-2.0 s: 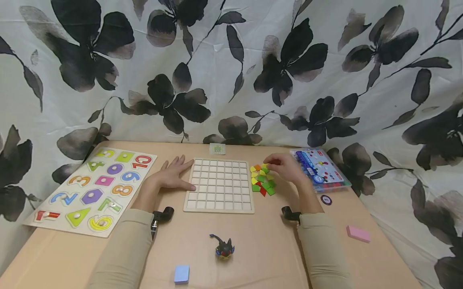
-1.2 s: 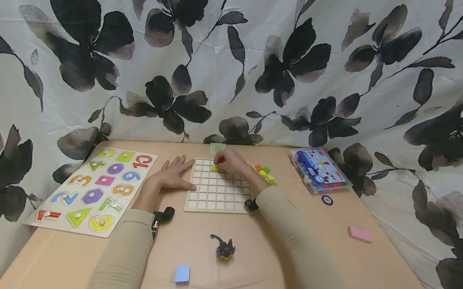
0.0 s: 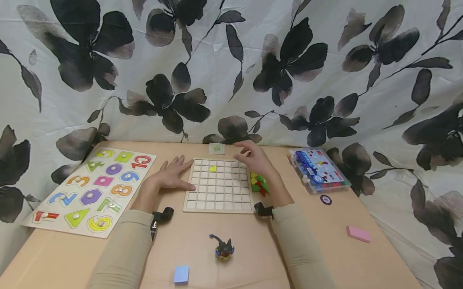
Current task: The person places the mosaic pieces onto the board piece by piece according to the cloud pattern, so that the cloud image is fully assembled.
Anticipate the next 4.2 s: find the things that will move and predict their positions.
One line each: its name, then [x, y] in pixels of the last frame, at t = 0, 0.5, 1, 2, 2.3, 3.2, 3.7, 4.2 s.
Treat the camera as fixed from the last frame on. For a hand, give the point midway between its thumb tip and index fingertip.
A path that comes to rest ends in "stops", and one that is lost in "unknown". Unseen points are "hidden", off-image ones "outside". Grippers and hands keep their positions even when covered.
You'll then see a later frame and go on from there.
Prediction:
orange square mosaic piece: [257, 167] [257, 167] [257, 167] [234, 149] [221, 165] [221, 170] stops
right hand: [232, 151] [252, 157] [255, 166] [235, 149] [222, 163] [221, 168] [238, 153] [248, 159]

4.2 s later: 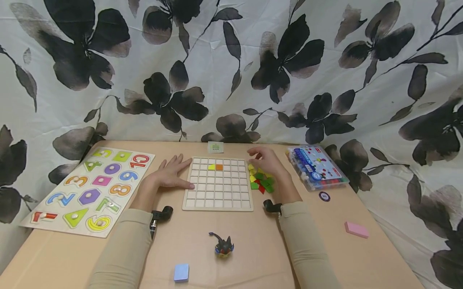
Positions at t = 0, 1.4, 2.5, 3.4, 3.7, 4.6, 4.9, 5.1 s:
yellow mosaic piece: [251, 167] [246, 157] [226, 165] stops
right hand: [247, 156] [245, 156] [224, 165] [224, 167] [232, 156] [258, 169] [258, 170] [254, 167]

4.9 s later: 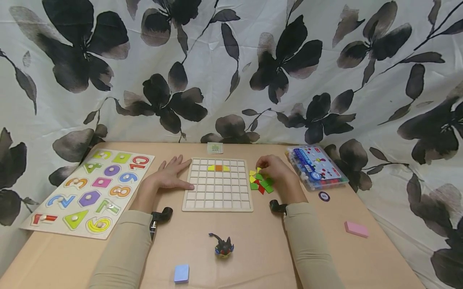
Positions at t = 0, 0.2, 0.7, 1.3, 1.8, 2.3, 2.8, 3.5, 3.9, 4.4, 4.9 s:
yellow mosaic piece: [258, 170] [256, 168] [230, 163] [202, 172] stops
green square mosaic piece: [264, 168] [264, 168] [264, 168] [264, 168] [264, 168] [264, 168] [263, 168] [263, 168] [263, 167] [256, 157] [235, 156]
right hand: [257, 171] [254, 168] [229, 162] [200, 172] [200, 174] [212, 160] [246, 152] [261, 167] [261, 167] [257, 156] [235, 156]

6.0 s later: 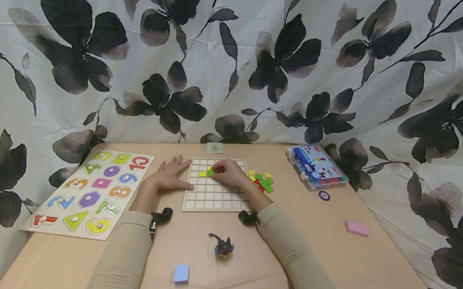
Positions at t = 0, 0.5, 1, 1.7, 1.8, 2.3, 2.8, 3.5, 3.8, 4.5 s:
green square mosaic piece: [259, 177] [259, 177] [259, 177] [258, 176] [257, 176] [257, 174] [237, 161] [220, 172] stops
right hand: [209, 175] [217, 163] [244, 160] [254, 174] [255, 176] [256, 173] [237, 160] [219, 173] stops

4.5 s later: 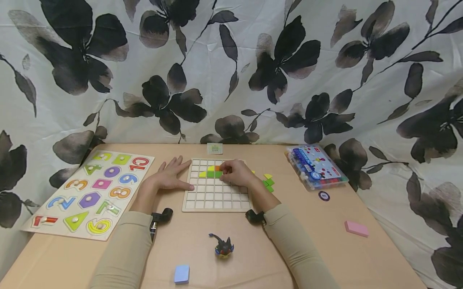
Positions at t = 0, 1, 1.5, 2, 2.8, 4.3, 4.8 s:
green square mosaic piece: [270, 182] [270, 182] [269, 181] [268, 176] [235, 168] [226, 175] [226, 175]
right hand: [218, 174] [265, 175] [268, 183] [268, 175] [235, 169] [257, 160] [265, 173]

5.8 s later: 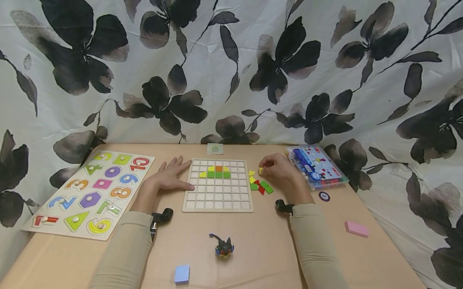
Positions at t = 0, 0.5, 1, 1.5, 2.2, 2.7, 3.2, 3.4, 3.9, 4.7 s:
yellow mosaic piece: [260, 171] [242, 166] [234, 174] [234, 175] [234, 175] [234, 175] [234, 175] [234, 175] hidden hidden
yellow mosaic piece: [251, 173] [251, 173] [251, 173] [251, 173] [251, 173] [251, 173] [244, 166] [237, 166] [210, 176] [202, 181]
right hand: [260, 170] [241, 165] [231, 173] [233, 169] [248, 170] [250, 173] [242, 167] [235, 168] [210, 179] [210, 171]

